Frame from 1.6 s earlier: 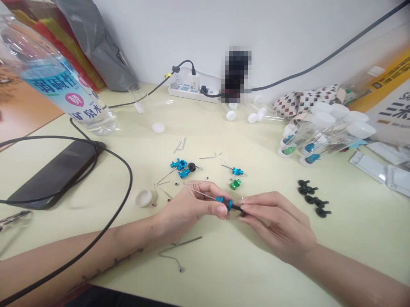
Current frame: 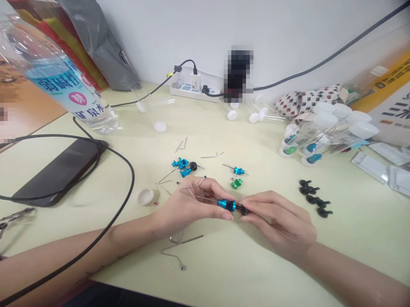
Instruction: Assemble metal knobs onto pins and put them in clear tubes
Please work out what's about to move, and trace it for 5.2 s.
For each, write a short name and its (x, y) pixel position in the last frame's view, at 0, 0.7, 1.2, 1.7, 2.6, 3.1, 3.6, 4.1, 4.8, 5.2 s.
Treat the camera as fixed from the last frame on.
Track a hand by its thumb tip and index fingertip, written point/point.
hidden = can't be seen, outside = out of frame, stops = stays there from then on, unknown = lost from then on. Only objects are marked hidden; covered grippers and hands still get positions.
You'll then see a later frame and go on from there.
black thumb screw: (243, 210) (243, 209) (240, 203) (241, 205) (242, 206) (242, 206) (243, 207) (241, 202) stops
right hand: (249, 215)/(244, 206) (246, 216)/(246, 204) (246, 211)/(242, 196) (246, 213)/(241, 201) (245, 213)/(239, 200) (246, 213)/(238, 198) (246, 217)/(244, 206) (247, 208)/(239, 199) (243, 210)/(237, 198) (243, 210)/(236, 198)

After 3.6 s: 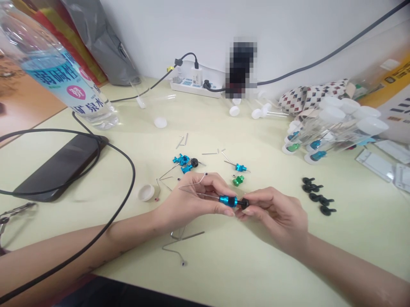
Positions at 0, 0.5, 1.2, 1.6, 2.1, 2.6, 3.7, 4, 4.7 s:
blue metal knob with wire pins: (228, 200) (227, 197) (227, 197) (228, 198) (228, 197) (228, 198) (227, 194) (227, 196) (223, 187)
black thumb screw: (245, 204) (243, 199) (242, 198) (243, 199) (243, 198) (242, 199) (242, 197) (242, 198) (239, 190)
left hand: (234, 216)/(237, 201) (235, 212)/(234, 196) (235, 211)/(236, 195) (235, 212)/(236, 196) (235, 209)/(234, 196) (235, 211)/(235, 196) (236, 207)/(233, 194) (236, 209)/(232, 195) (230, 196)/(227, 186)
right hand: (248, 214)/(246, 203) (249, 205)/(241, 196) (245, 207)/(239, 194) (245, 207)/(238, 195) (246, 204)/(237, 192) (246, 205)/(246, 195) (245, 204)/(240, 195) (245, 203)/(236, 197) (271, 198)/(242, 185)

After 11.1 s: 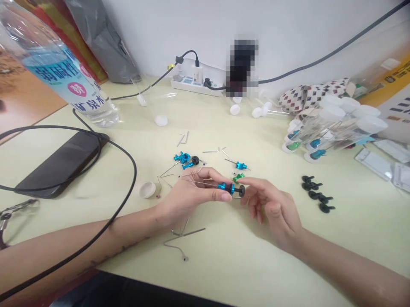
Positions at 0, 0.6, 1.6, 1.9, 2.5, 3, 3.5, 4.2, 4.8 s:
black thumb screw: (242, 191) (241, 191) (241, 191) (241, 192) (240, 191) (240, 191) (240, 191) (238, 187) (233, 180)
right hand: (273, 205)/(241, 184) (272, 200)/(240, 188) (272, 200)/(240, 191) (272, 200)/(240, 188) (272, 198)/(241, 186) (273, 198)/(242, 184) (268, 202)/(242, 208) (263, 201)/(236, 196) (259, 195)/(234, 184)

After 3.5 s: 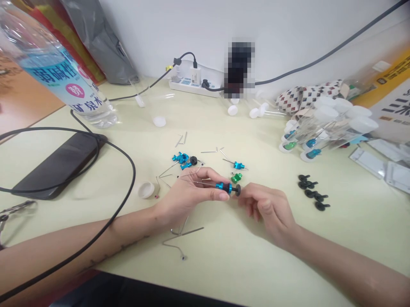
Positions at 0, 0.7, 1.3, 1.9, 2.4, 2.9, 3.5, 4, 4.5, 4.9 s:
blue metal knob with wire pins: (224, 187) (223, 182) (219, 182) (221, 176) (221, 182) (222, 179) (221, 177) (221, 176) (222, 176) (223, 179)
black thumb screw: (238, 190) (235, 186) (231, 180) (230, 177) (232, 183) (233, 181) (231, 180) (231, 178) (233, 178) (234, 181)
left hand: (229, 198)/(228, 186) (230, 192)/(225, 183) (229, 193)/(227, 179) (224, 186)/(224, 173) (228, 193)/(227, 179) (226, 188)/(226, 176) stops
right hand: (264, 200)/(239, 207) (259, 200)/(233, 195) (255, 194)/(232, 183) (262, 193)/(236, 171) (257, 194)/(234, 174) (261, 192)/(235, 176) (260, 194)/(235, 175) (262, 191)/(236, 173) (262, 191)/(234, 176) (268, 194)/(240, 169)

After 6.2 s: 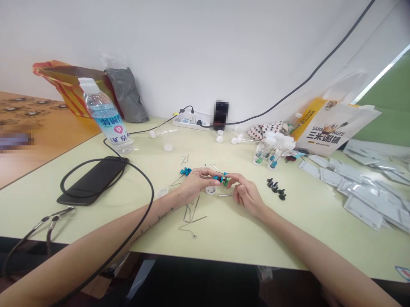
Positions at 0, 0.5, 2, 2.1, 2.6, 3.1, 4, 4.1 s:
right hand: (240, 184)/(226, 177) (241, 184)/(228, 175) (242, 184)/(226, 176) (241, 184)/(226, 176) (241, 186)/(226, 175) (240, 186)/(225, 176) (236, 185)/(225, 175) (228, 190)/(225, 177)

